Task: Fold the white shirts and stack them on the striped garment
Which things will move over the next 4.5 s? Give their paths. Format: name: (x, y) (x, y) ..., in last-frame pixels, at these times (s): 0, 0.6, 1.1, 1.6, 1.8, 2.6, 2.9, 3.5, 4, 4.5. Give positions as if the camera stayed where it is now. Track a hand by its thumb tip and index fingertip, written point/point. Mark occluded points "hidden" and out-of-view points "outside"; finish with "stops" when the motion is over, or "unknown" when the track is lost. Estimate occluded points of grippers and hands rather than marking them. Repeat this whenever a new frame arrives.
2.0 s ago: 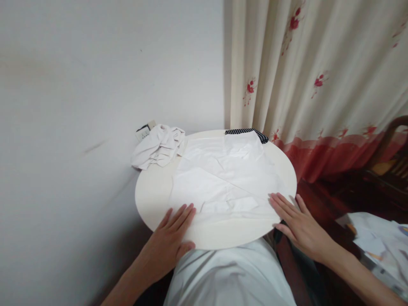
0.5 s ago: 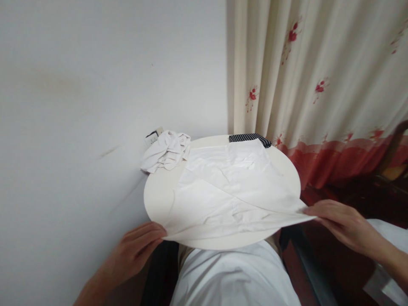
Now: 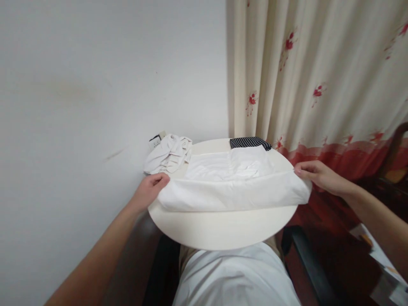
white shirt: (231, 182) (232, 177) (230, 174) (231, 183) (232, 184) (231, 178) stops
left hand: (171, 179)/(168, 187) (195, 170)/(189, 176) (177, 175)/(175, 180) (160, 194)/(156, 202) (178, 174)/(172, 181) (193, 172)/(191, 176) (200, 164)/(200, 163) (231, 167)/(226, 174) (232, 176)/(235, 170) (235, 179)/(238, 172)
right hand: (294, 171)/(297, 180) (264, 165)/(272, 170) (281, 163)/(286, 170) (312, 186)/(318, 193) (286, 170)/(290, 176) (263, 167)/(268, 170) (264, 167)/(268, 171) (266, 165)/(266, 169) stops

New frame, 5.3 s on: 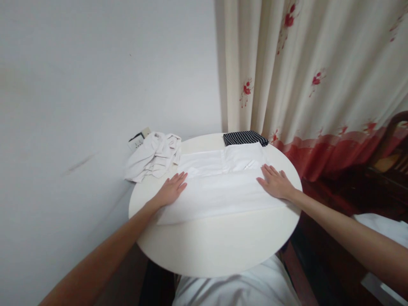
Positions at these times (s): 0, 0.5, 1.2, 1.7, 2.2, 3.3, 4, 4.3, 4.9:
white shirt: (226, 183) (225, 181) (225, 201) stops
left hand: (186, 184)/(188, 175) (194, 190)/(196, 177) (191, 209)/(196, 192) (225, 209)/(226, 188) (173, 187)/(174, 193) (214, 210)/(218, 193) (188, 212)/(190, 193) (224, 216)/(227, 195) (215, 187)/(221, 183)
right hand: (258, 178)/(261, 168) (267, 170)/(263, 163) (263, 189)/(259, 179) (235, 206)/(236, 187) (267, 181)/(267, 184) (235, 206)/(234, 187) (265, 199)/(263, 182) (234, 210)/(232, 189) (268, 178)/(269, 184)

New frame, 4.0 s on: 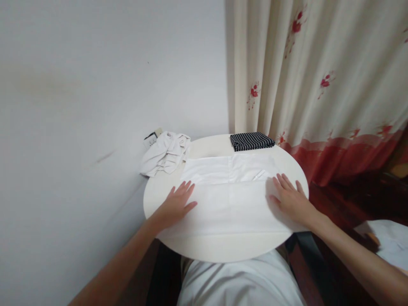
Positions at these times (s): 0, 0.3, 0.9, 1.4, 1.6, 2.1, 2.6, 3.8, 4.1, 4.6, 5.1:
white shirt: (231, 194) (232, 195) (230, 195) (231, 197) (230, 194) (231, 195) (231, 194) (232, 193) (232, 194) (233, 193) (231, 180)
left hand: (196, 204)/(198, 188) (229, 209)/(233, 190) (222, 183)/(228, 180) (203, 186)/(208, 176) (191, 186)/(192, 183) (186, 182)/(184, 187) (209, 195)/(212, 182) (168, 235)/(179, 218) (161, 230)/(174, 224) (149, 209)/(151, 210) (187, 162)/(186, 165)
right hand: (269, 196)/(268, 180) (239, 204)/(238, 186) (273, 177)/(274, 183) (275, 180)/(272, 176) (273, 177)/(271, 177) (278, 178)/(279, 183) (260, 183)/(255, 175) (303, 229)/(289, 213) (306, 226)/(291, 213) (316, 186)/(311, 186) (269, 158)/(271, 159)

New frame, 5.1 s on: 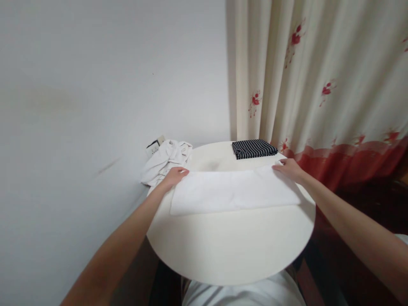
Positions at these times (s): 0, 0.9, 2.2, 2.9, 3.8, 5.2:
white shirt: (235, 190) (232, 192) (232, 189) (236, 206) stops
left hand: (189, 172)/(188, 174) (191, 179)/(192, 173) (191, 183)/(190, 177) (193, 186)/(192, 188) (235, 195)/(236, 183) (184, 202)/(184, 196)
right hand: (273, 167)/(275, 168) (268, 163)/(271, 160) (267, 170)/(264, 167) (271, 179)/(271, 181) (236, 189)/(232, 180) (270, 180)/(270, 180)

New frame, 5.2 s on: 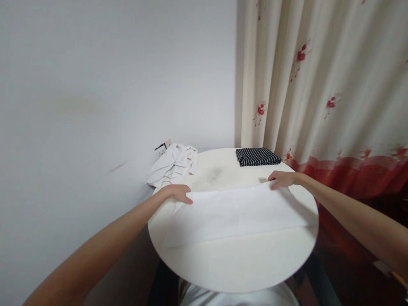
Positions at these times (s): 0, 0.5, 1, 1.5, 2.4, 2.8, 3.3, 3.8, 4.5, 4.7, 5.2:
white shirt: (235, 212) (232, 174) (231, 193) stops
left hand: (188, 205)/(188, 199) (181, 169)/(181, 166) (174, 213)/(185, 207) (192, 180)/(193, 177) (190, 179)/(192, 180) (201, 179)/(202, 174) (246, 191)/(244, 181) (239, 187)/(239, 178) (240, 188)/(238, 178) (229, 188)/(225, 178) (197, 189)/(193, 180)
right hand: (273, 189)/(273, 189) (278, 165)/(281, 166) (290, 204)/(280, 201) (276, 175)/(276, 175) (277, 170)/(275, 171) (275, 174)/(273, 174) (275, 169)/(274, 165) (244, 182)/(244, 174) (242, 184)/(241, 176) (243, 184)/(243, 176) (248, 178)/(251, 171)

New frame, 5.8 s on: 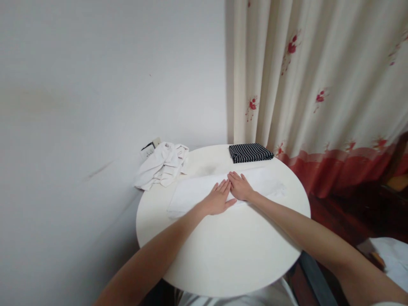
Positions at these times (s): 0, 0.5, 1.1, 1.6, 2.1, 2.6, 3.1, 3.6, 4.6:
left hand: (236, 200)/(232, 183) (239, 207)/(245, 196) (238, 202)/(243, 202) (237, 201)/(241, 202) (236, 201)/(241, 201) (237, 201)/(242, 201) (237, 200)/(242, 199) (238, 200)/(242, 200) (209, 188)/(206, 179)
right hand: (231, 184)/(228, 175) (252, 170)/(252, 168) (240, 177)/(240, 172) (236, 154)/(239, 157) (230, 154)/(231, 156) (238, 150)/(240, 151) (224, 159)/(229, 157) (224, 157)/(227, 154) (223, 183)/(223, 174)

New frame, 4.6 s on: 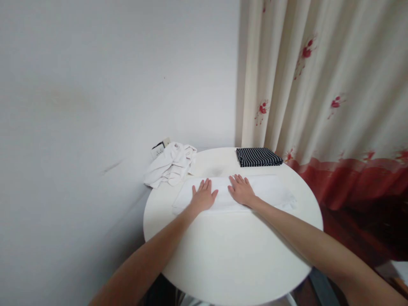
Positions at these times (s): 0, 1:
left hand: (215, 190)/(213, 181) (188, 193)/(183, 181)
right hand: (230, 186)/(230, 177) (224, 194)/(224, 183)

